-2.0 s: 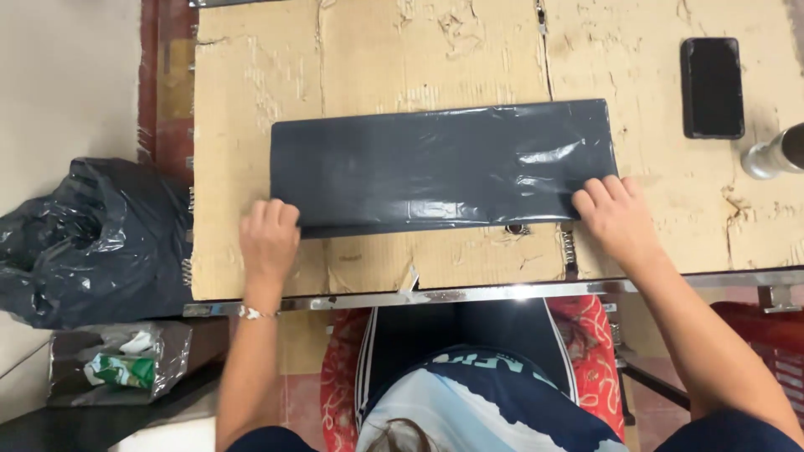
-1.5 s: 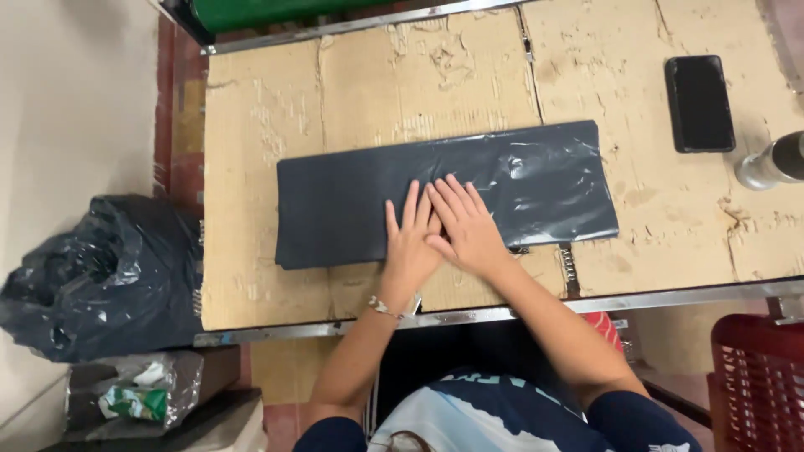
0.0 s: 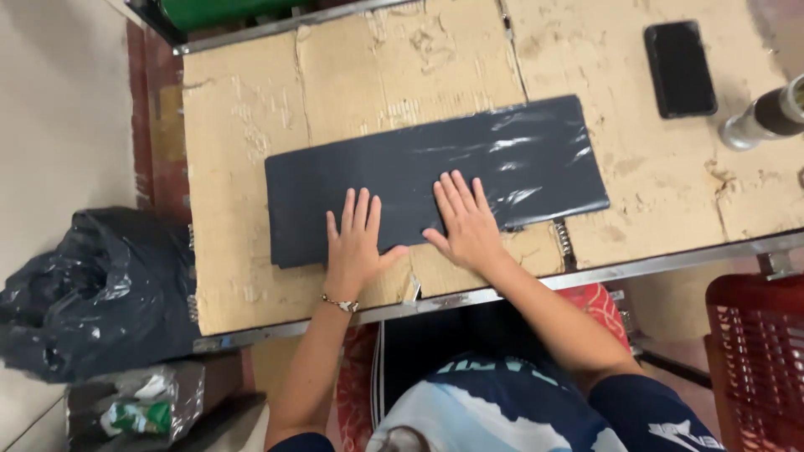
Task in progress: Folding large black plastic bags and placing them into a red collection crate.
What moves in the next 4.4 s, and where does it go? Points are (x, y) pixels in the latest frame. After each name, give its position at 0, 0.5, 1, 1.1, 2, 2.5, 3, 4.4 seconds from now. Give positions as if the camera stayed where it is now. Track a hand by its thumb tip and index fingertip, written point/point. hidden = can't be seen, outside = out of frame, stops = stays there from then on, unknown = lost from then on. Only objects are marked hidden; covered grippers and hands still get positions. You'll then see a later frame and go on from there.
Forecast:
black plastic bag: (435, 181) (454, 182) (501, 191) (497, 197) (513, 193) (650, 235) hidden outside
left hand: (402, 249)/(370, 198) (367, 281)/(362, 282) (405, 193)/(422, 224) (415, 213)/(409, 224) (475, 163)/(458, 147) (584, 221)/(569, 202) (522, 197)/(522, 179) (494, 203)/(491, 192)
right hand: (433, 226)/(447, 177) (419, 286)/(413, 246) (515, 260)/(511, 251) (512, 257)/(508, 257) (550, 258)/(571, 239) (704, 280)/(707, 273) unknown

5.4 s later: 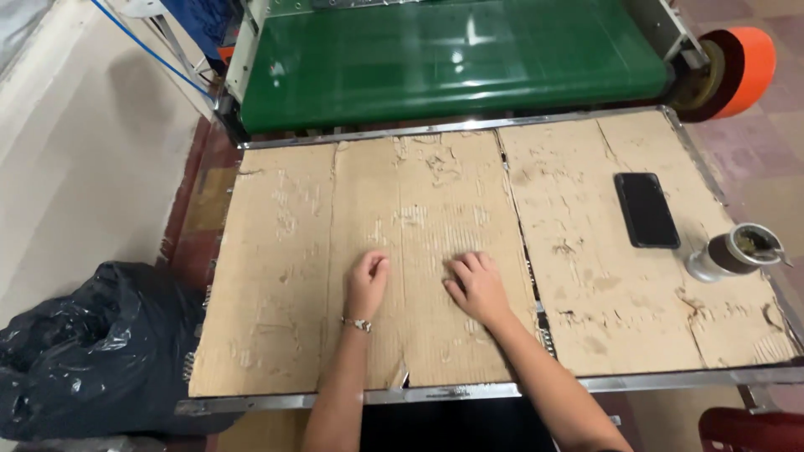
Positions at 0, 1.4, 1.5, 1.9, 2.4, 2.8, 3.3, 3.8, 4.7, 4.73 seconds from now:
left hand: (387, 260)/(387, 255) (391, 267)/(391, 268) (392, 268)/(391, 268) (391, 268)/(391, 268) (394, 269)/(382, 250) (414, 279)/(379, 236) (456, 287)/(435, 238) (439, 169)/(420, 148) (370, 133)/(375, 148) (370, 135)/(371, 152)
right hand: (445, 282)/(445, 266) (444, 279)/(443, 265) (443, 279)/(443, 265) (444, 279)/(442, 265) (442, 279)/(445, 257) (456, 264)/(483, 225) (454, 265)/(468, 232) (452, 266)/(458, 245) (451, 260)/(453, 251) (451, 261)/(453, 250)

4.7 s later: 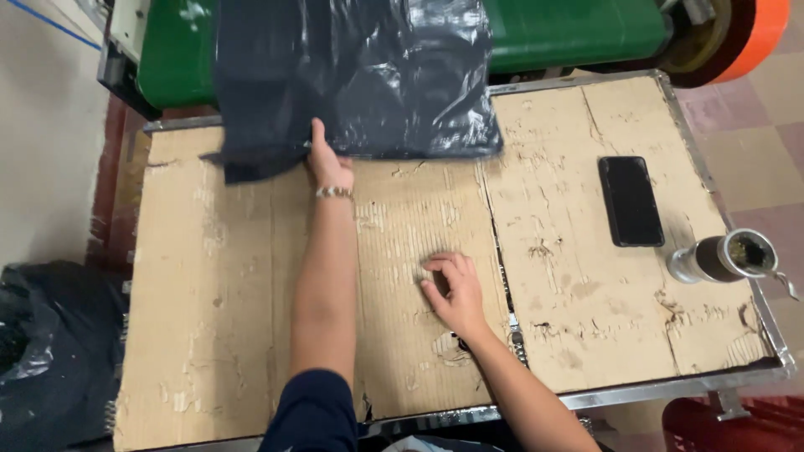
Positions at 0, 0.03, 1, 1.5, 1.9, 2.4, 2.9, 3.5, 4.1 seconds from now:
black plastic bag: (354, 69) (356, 78) (302, 278) (376, 217) (365, 228) (369, 258) (376, 254) (375, 250) (371, 248)
left hand: (316, 119)/(325, 134) (315, 123)/(321, 140) (123, 226)/(153, 206) (235, 354)/(216, 365) (208, 389)/(209, 402) (201, 433)/(196, 412) (355, 419)/(320, 371) (386, 250)/(371, 208) (381, 231)/(371, 195)
right hand: (421, 281)/(423, 269) (422, 281)/(423, 269) (588, 323)/(576, 305) (550, 308)/(557, 283) (541, 306)/(549, 280) (561, 349)/(567, 322) (450, 410)/(446, 354) (402, 246)/(404, 207) (465, 114)/(479, 102)

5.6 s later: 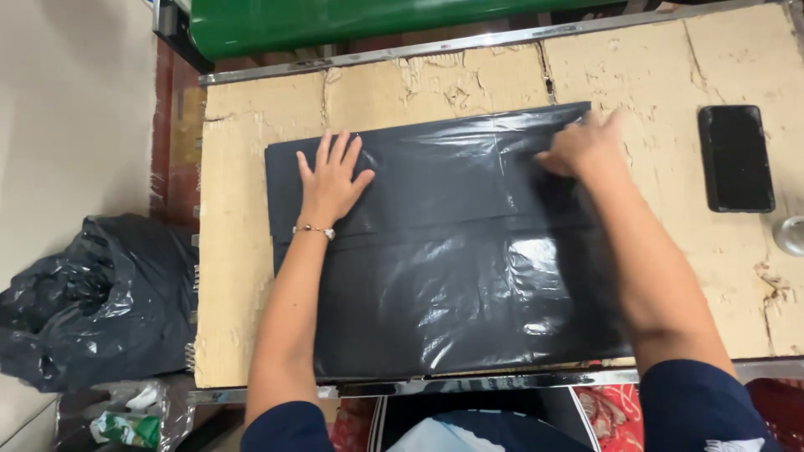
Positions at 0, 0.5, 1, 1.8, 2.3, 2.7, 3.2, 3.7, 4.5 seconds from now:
black plastic bag: (442, 245) (444, 240) (448, 195) (455, 241) (454, 235) (449, 235) (453, 235) (494, 253) (508, 261)
left hand: (374, 170)/(359, 140) (362, 165)/(351, 133) (256, 130)/(250, 130) (360, 315)/(358, 289) (419, 253)/(399, 224) (397, 222)/(371, 184) (355, 306)/(353, 301) (399, 264)/(406, 283) (428, 255)/(409, 265)
right hand: (530, 151)/(546, 133) (499, 144)/(504, 106) (637, 84)/(640, 70) (542, 302)/(551, 276) (494, 237)/(515, 199) (490, 204)/(513, 163) (422, 318)/(416, 283) (485, 329)/(479, 330) (528, 343)/(536, 331)

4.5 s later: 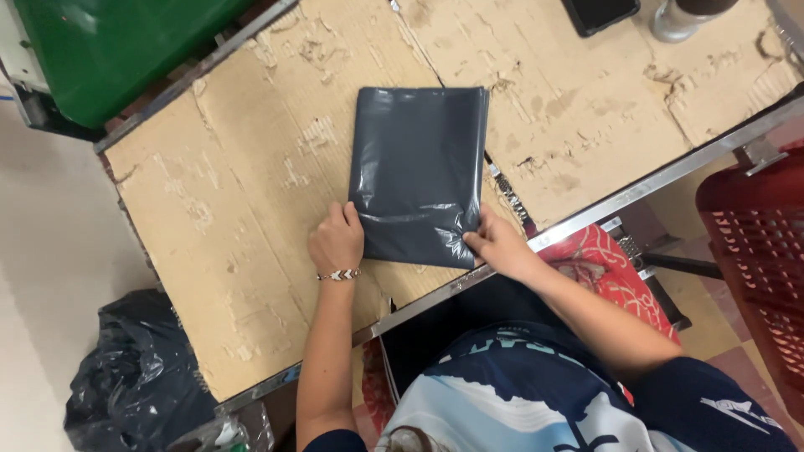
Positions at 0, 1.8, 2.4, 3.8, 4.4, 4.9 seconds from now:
black plastic bag: (418, 176) hidden outside outside outside outside
mate cup with metal straw: (688, 13) (688, 13) (688, 13) (688, 13) outside (625, 155)
left hand: (350, 204)/(342, 221) (412, 178)/(412, 172) (411, 185)/(413, 179) (417, 192)/(420, 186) (416, 195)/(415, 190) (411, 195)/(409, 191)

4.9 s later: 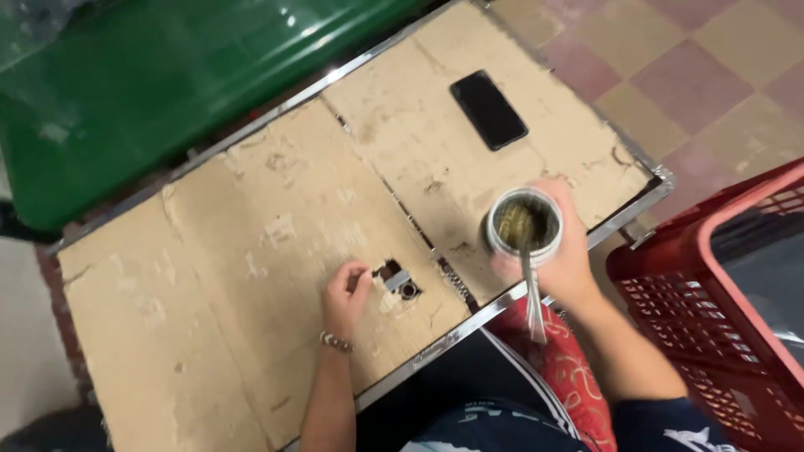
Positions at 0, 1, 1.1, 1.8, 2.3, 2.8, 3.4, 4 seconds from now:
black plastic bag: outside outside outside outside outside outside (185, 118) (278, 271)
mate cup with metal straw: (524, 226) (447, 394) (447, 394) (457, 361) (559, 145) (565, 151) stops
left hand: (366, 273)/(365, 270) (364, 279)/(366, 278) (365, 279)/(366, 277) (363, 277)/(365, 277) (354, 266)/(353, 261) (219, 178)/(239, 176) (199, 158)/(208, 162) (339, 434)/(360, 444)
right hand: (485, 260)/(523, 194) outside/(418, 358) outside/(416, 359) (422, 425)/(425, 326) (529, 160)/(557, 125) (551, 198)/(574, 183) (400, 220)/(393, 213) (426, 241)/(431, 204)

